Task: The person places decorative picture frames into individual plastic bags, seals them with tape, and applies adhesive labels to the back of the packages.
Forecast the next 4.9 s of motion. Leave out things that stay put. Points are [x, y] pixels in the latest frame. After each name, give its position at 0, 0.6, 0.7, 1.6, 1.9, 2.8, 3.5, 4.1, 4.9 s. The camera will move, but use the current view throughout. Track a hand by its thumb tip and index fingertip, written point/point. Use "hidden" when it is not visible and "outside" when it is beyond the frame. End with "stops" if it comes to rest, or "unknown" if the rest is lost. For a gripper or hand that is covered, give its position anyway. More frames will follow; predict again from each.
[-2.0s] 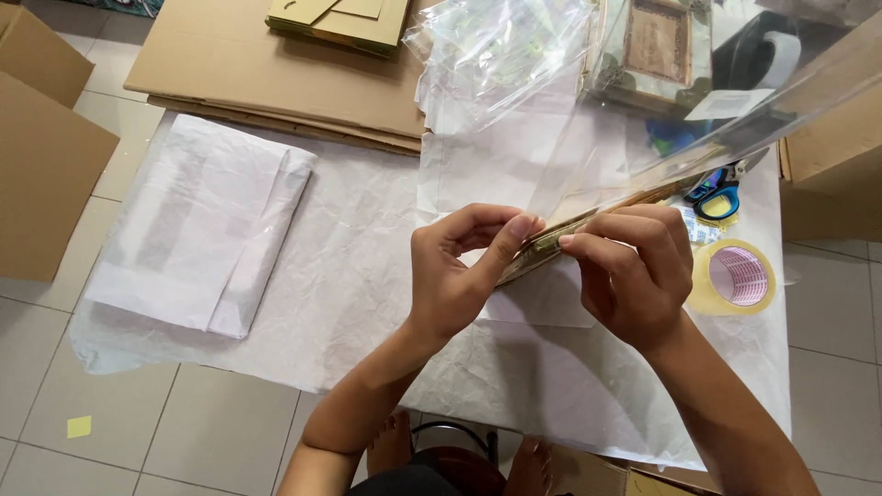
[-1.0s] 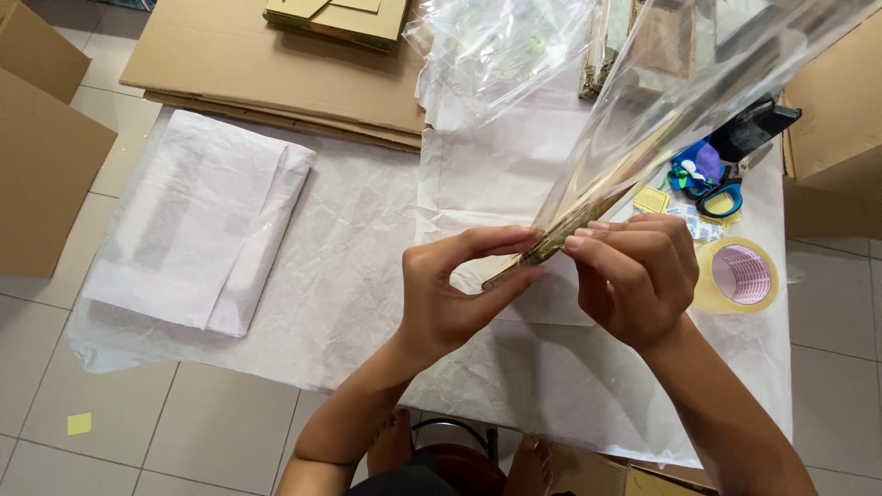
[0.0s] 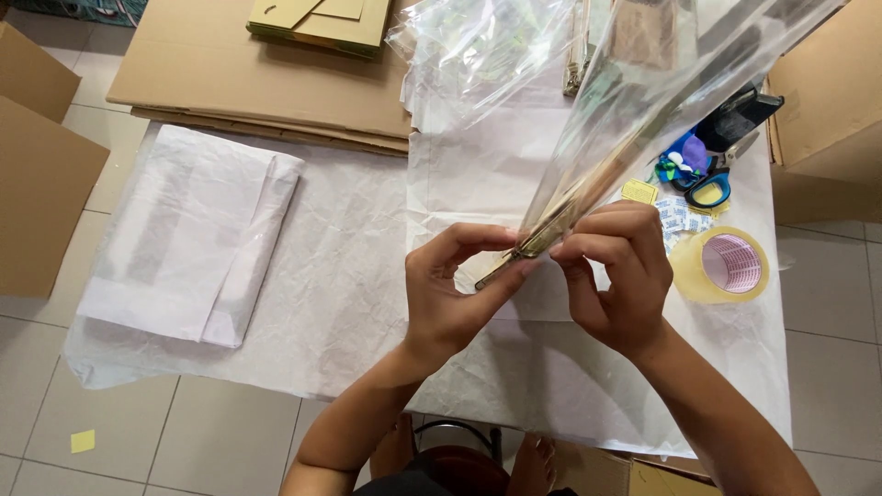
decorative picture frame with green corners: [572, 207] [577, 195] [578, 193] [583, 201] [579, 209] [568, 223] [584, 192] [558, 202] [555, 200]
clear plastic bag with barcode: [661, 103] [664, 103] [667, 102] [659, 121] [640, 124] [700, 136] [645, 95] [608, 67] [594, 79]
left hand: [539, 267]/[518, 231] [537, 260]/[515, 237] [533, 259]/[516, 231] [536, 266]/[520, 250] [534, 268]/[518, 254] [532, 267]/[512, 247] [538, 242]/[519, 227] [484, 161]/[482, 143] [478, 178]/[476, 164]
right hand: [564, 236]/[554, 249] [560, 242]/[553, 253] [552, 241]/[548, 250] [549, 249]/[544, 258] [546, 262]/[551, 255] [548, 267]/[558, 260] [673, 121]/[665, 106] [675, 154]/[678, 134] [649, 170]/[653, 154]

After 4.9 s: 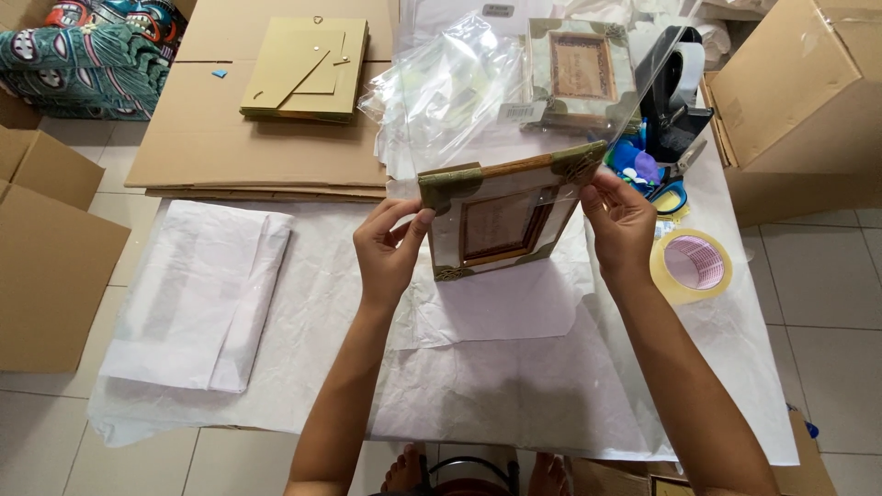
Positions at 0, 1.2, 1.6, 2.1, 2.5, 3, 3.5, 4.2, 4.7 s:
decorative picture frame with green corners: [504, 220] [504, 215] [504, 217] [500, 217] [497, 212] [493, 207] [486, 200] stops
clear plastic bag with barcode: [517, 117] [510, 131] [508, 144] [512, 146] [503, 165] [496, 176] [490, 175] [478, 185] [482, 184]
left hand: [432, 209]/[430, 198] [439, 211]/[429, 189] [439, 231]/[432, 216] [437, 214]/[431, 199] [434, 227]/[429, 214] [433, 236]/[428, 221] [434, 238]/[428, 221] [431, 232]/[420, 207] [440, 245]/[424, 214]
right hand: [582, 185]/[585, 170] [571, 188]/[574, 170] [564, 205]/[566, 190] [561, 218]/[566, 204] [551, 234]/[554, 220] [544, 242]/[547, 227] [539, 243]/[543, 224] [514, 287]/[532, 228] [522, 270]/[539, 228]

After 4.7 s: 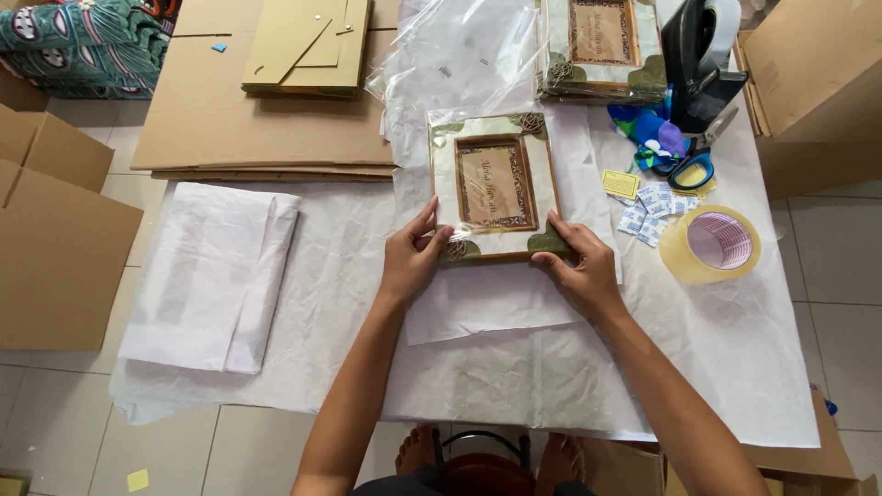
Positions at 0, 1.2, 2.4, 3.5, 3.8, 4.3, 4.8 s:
decorative picture frame with green corners: [493, 186] [494, 179] [490, 176] [503, 152] [500, 153] [514, 211] [516, 201]
clear plastic bag with barcode: [492, 165] [494, 166] [489, 173] [503, 152] [500, 153] [514, 211] [516, 201]
left hand: [448, 231]/[432, 198] [462, 257]/[436, 207] [452, 236]/[454, 216] [469, 239]/[462, 225] [475, 248]/[425, 218] [410, 210]/[411, 191] [417, 220]/[419, 203]
right hand: [534, 257]/[552, 212] [535, 249]/[554, 211] [545, 232]/[543, 222] [563, 220]/[560, 217] [566, 218]/[563, 216] [625, 184]/[609, 185] [594, 192]/[594, 165]

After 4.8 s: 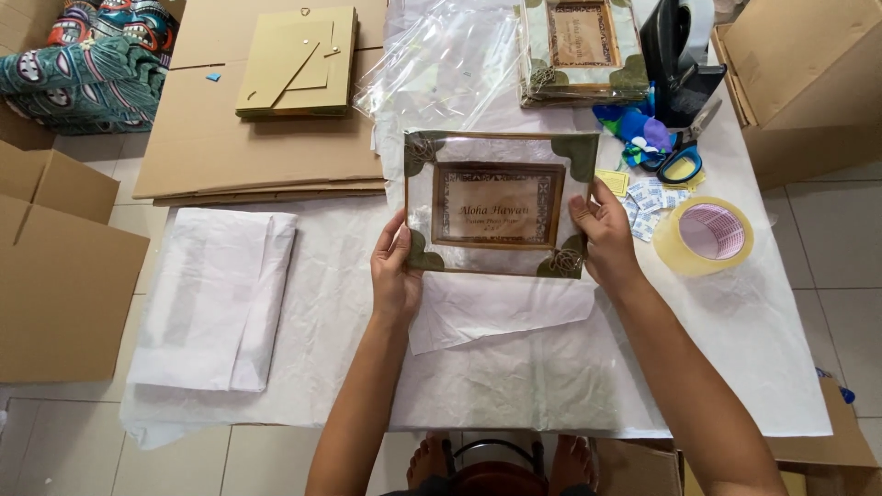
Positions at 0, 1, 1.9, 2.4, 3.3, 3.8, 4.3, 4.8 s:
decorative picture frame with green corners: [498, 205] [518, 177] [457, 205] [452, 206] [457, 199] [460, 199] stops
clear plastic bag with barcode: [498, 205] [518, 177] [457, 205] [452, 206] [457, 199] [460, 199] stops
left hand: [404, 231]/[405, 215] [449, 222]/[419, 175] [424, 218]/[402, 196] [436, 218]/[384, 201] [487, 271]/[486, 263] [488, 270]/[490, 258] [486, 277]/[496, 262] [497, 282]/[505, 279]
right hand: [570, 191]/[569, 166] [614, 183]/[602, 182] [485, 279]/[471, 272] [506, 261]/[496, 248] [498, 259]/[501, 253] [485, 256]/[487, 251] [501, 261]/[493, 253] [623, 206]/[632, 189]

